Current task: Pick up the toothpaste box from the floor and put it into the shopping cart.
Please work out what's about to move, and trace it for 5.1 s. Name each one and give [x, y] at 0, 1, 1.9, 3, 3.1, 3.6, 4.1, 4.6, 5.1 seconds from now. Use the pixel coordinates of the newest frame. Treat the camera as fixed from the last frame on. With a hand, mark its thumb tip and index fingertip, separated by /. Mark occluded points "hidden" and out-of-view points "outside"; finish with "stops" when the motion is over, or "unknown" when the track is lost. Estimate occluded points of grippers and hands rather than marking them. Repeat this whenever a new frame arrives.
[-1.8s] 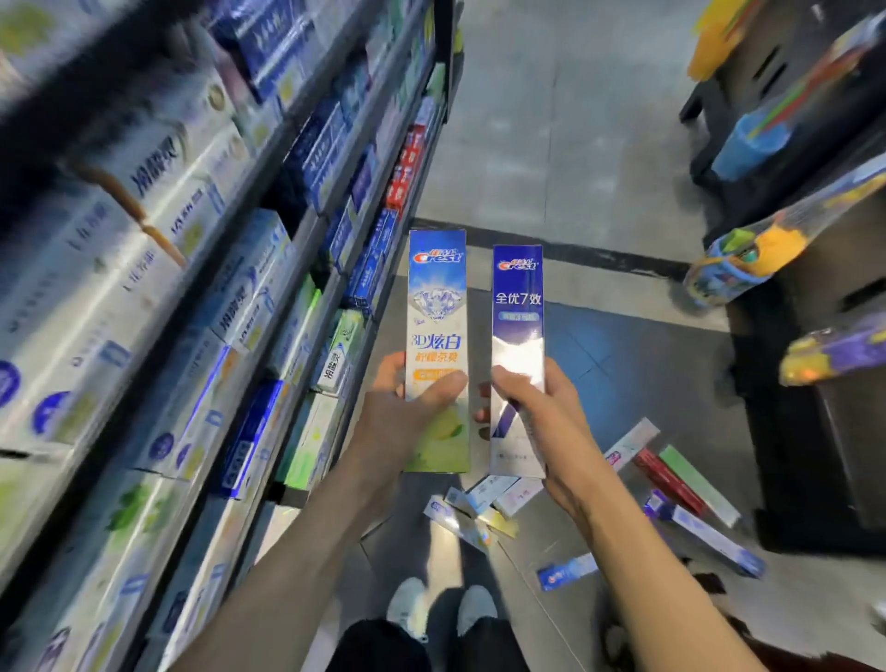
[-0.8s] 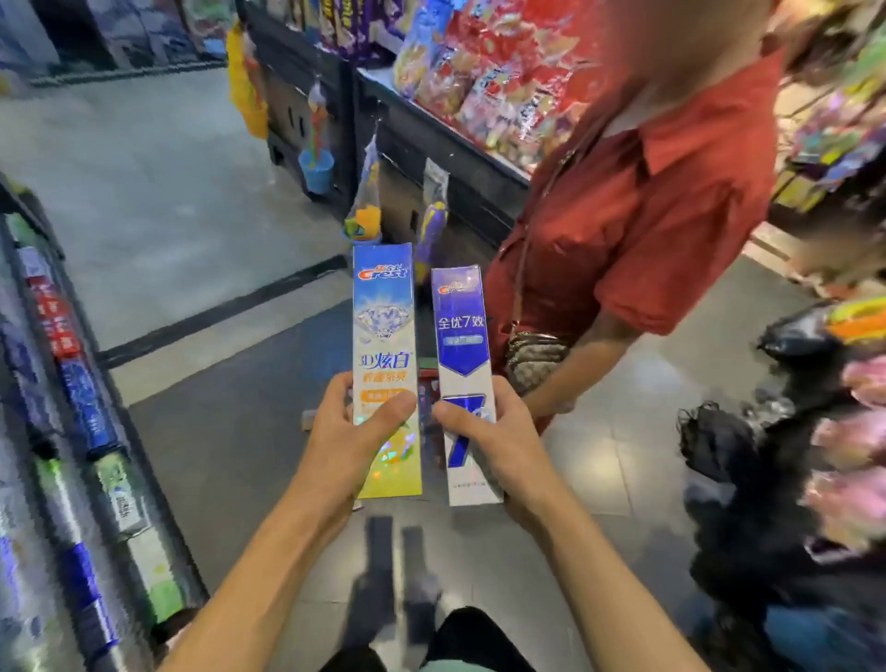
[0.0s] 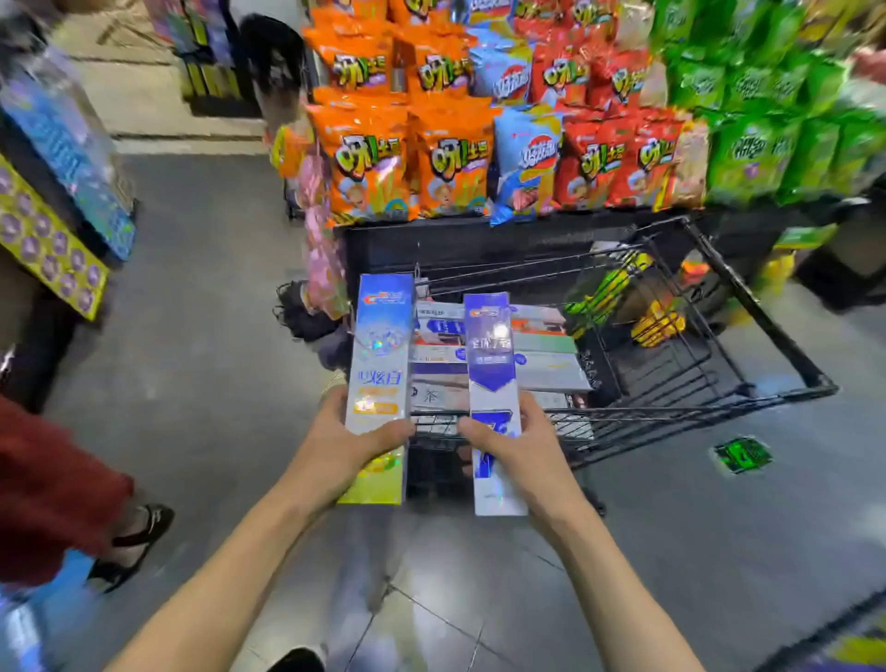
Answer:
blue and yellow Crest toothpaste box: [378, 388] [461, 344] [453, 341] [453, 341] hidden hidden hidden hidden hidden
purple and white Crest toothpaste box: [494, 402] [515, 313] [447, 375] [464, 378] [464, 378] hidden hidden hidden hidden
left hand: [417, 440]/[381, 400] [440, 389]/[433, 365] [394, 383]/[371, 361] [331, 402]/[297, 383] [289, 428]/[245, 411] outside outside outside outside
right hand: [454, 432]/[480, 408] [501, 346]/[505, 336] [469, 402]/[452, 382] [390, 383]/[381, 365] [353, 390]/[340, 371] outside outside outside outside

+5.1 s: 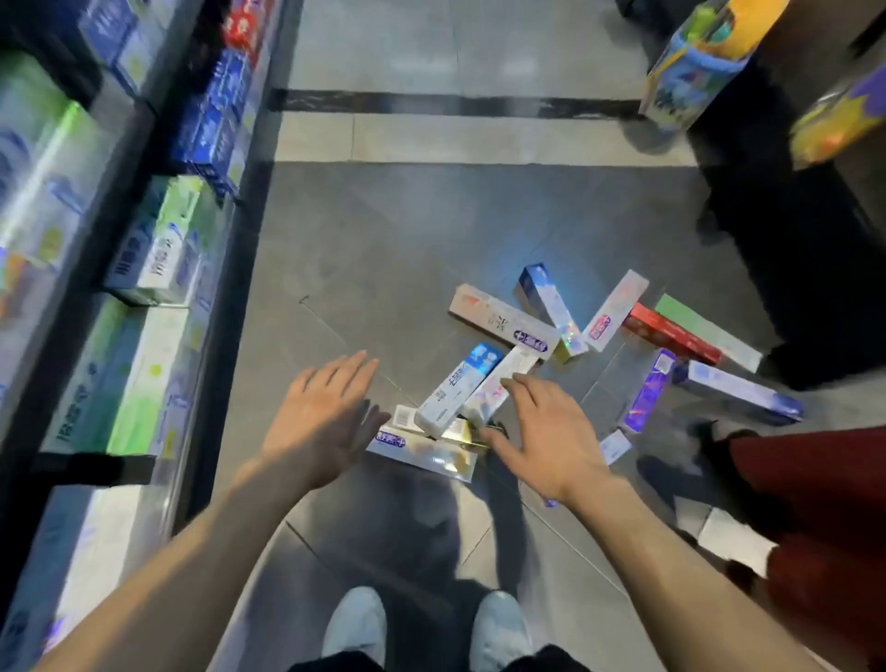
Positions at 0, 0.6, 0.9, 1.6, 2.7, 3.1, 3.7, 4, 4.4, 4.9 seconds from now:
white Saky toothpaste box with orange picture: [422, 452] [422, 452] [422, 452] [388, 473] [389, 372] [512, 103] hidden hidden hidden hidden
white and gold SP-3 toothpaste box: [440, 427] [440, 427] [440, 427] [440, 427] [467, 383] [705, 83] hidden hidden hidden hidden
left hand: [382, 407]/[372, 353] [389, 474]/[379, 416] [394, 477]/[387, 422] [364, 510]/[348, 483] [402, 386]/[384, 381] [553, 126]/[486, 175] unknown
right hand: [485, 427]/[505, 379] [473, 452]/[490, 418] [467, 460]/[483, 425] [448, 451]/[464, 419] [464, 392]/[459, 386] [679, 117]/[623, 159] unknown

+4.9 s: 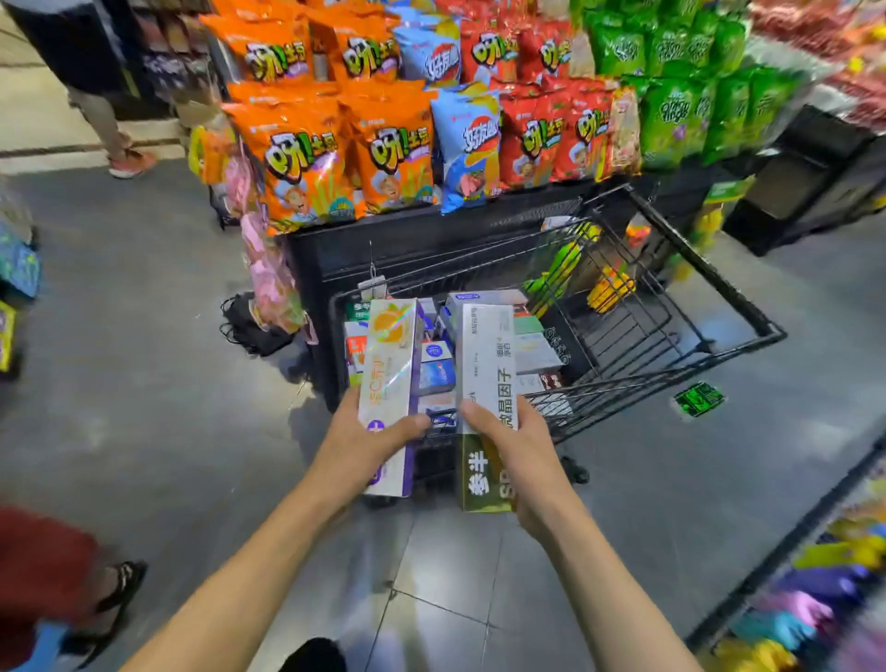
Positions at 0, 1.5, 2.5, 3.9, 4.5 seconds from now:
white Saky toothpaste box with orange picture: [389, 395] [420, 392] [413, 381] [413, 381] hidden
white and gold SP-3 toothpaste box: [487, 406] [489, 330] [523, 274] [495, 272] hidden
left hand: [430, 422]/[399, 386] [408, 389]/[402, 369] [476, 289]/[459, 272] [279, 418]/[221, 405] outside
right hand: [461, 409]/[466, 393] [468, 352]/[486, 338] [528, 305]/[522, 286] [326, 367]/[306, 341] outside

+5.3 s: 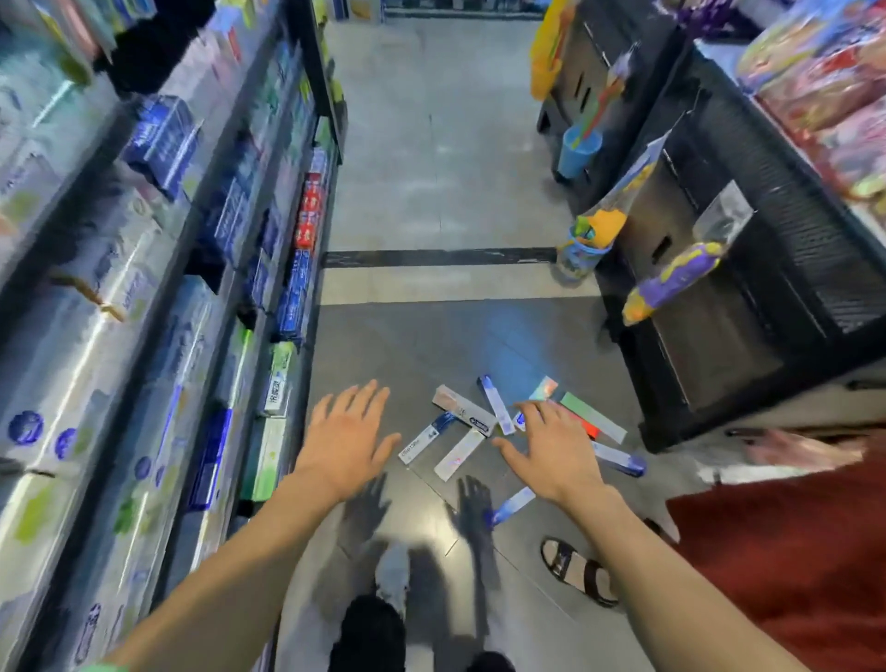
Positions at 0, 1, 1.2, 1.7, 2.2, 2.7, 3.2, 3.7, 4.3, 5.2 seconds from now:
blue and white SP-1 toothpaste box: [426, 436] [426, 436] [431, 432] [418, 443] [422, 444] [440, 401] [490, 310] [749, 415] hidden hidden
white Saky toothpaste box with pink lettering: [460, 453] [460, 453] [460, 453] [458, 455] [450, 457] [472, 412] [547, 337] [835, 518] hidden hidden
left hand: [395, 427]/[383, 380] [430, 444]/[423, 422] [430, 445]/[421, 435] [419, 445]/[414, 446] [423, 446]/[418, 448] [441, 404]/[441, 406] [494, 316]/[488, 319] [728, 429]/[733, 421] unknown
right hand: [496, 435]/[518, 410] [459, 453]/[473, 442] [458, 457]/[472, 447] [451, 443]/[473, 450] [448, 449]/[450, 451] [465, 408]/[467, 400] [543, 326]/[541, 316] [852, 488]/[834, 459] unknown

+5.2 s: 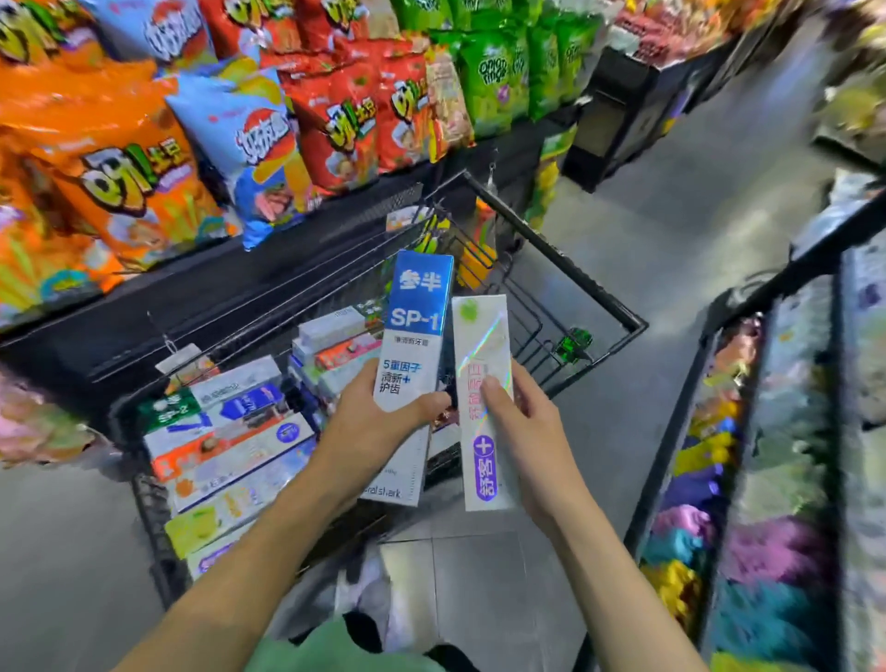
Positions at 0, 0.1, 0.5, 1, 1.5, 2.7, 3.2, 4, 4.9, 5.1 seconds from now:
blue and white SP-1 toothpaste box: [406, 377] [407, 352] [389, 313] [379, 332] [366, 327] [358, 333] [358, 333] hidden hidden hidden
white Saky toothpaste box with pink lettering: [486, 402] [490, 378] [470, 321] [441, 310] [426, 333] [380, 351] [380, 351] hidden hidden hidden
left hand: [444, 399]/[424, 368] [447, 368]/[420, 345] [421, 326]/[381, 309] [389, 349]/[365, 334] [365, 348]/[346, 325] [277, 421]/[240, 406] outside outside unknown
right hand: [483, 385]/[474, 361] [487, 357]/[478, 336] [447, 319]/[455, 304] [428, 312]/[436, 301] [418, 343]/[426, 325] [341, 382]/[328, 365] [147, 588]/[113, 557] outside unknown

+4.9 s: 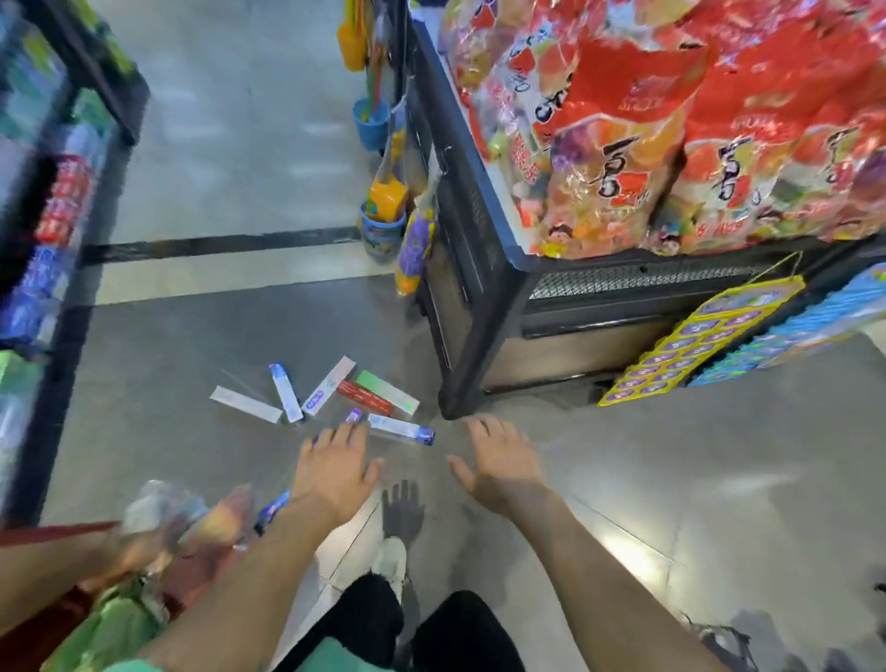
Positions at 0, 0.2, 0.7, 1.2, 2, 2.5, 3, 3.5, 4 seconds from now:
white toothpaste box with purple side: [353, 417] [353, 417] [353, 417] [340, 429] [357, 419] [379, 355] [438, 469] outside hidden
blue Crest toothpaste box with mint leaf: [400, 430] [400, 430] [400, 430] [393, 425] [401, 404] [426, 317] [499, 391] outside hidden
left hand: [377, 454]/[364, 425] [363, 418]/[350, 397] [359, 442]/[347, 430] [352, 441]/[336, 429] [359, 408]/[358, 413] [386, 333]/[384, 339] [481, 457]/[459, 480] unknown
right hand: [450, 457]/[465, 424] [447, 412]/[454, 391] [408, 432]/[413, 415] [398, 437]/[403, 421] [397, 405]/[409, 407] [428, 320]/[432, 324] [524, 410]/[493, 397] outside unknown

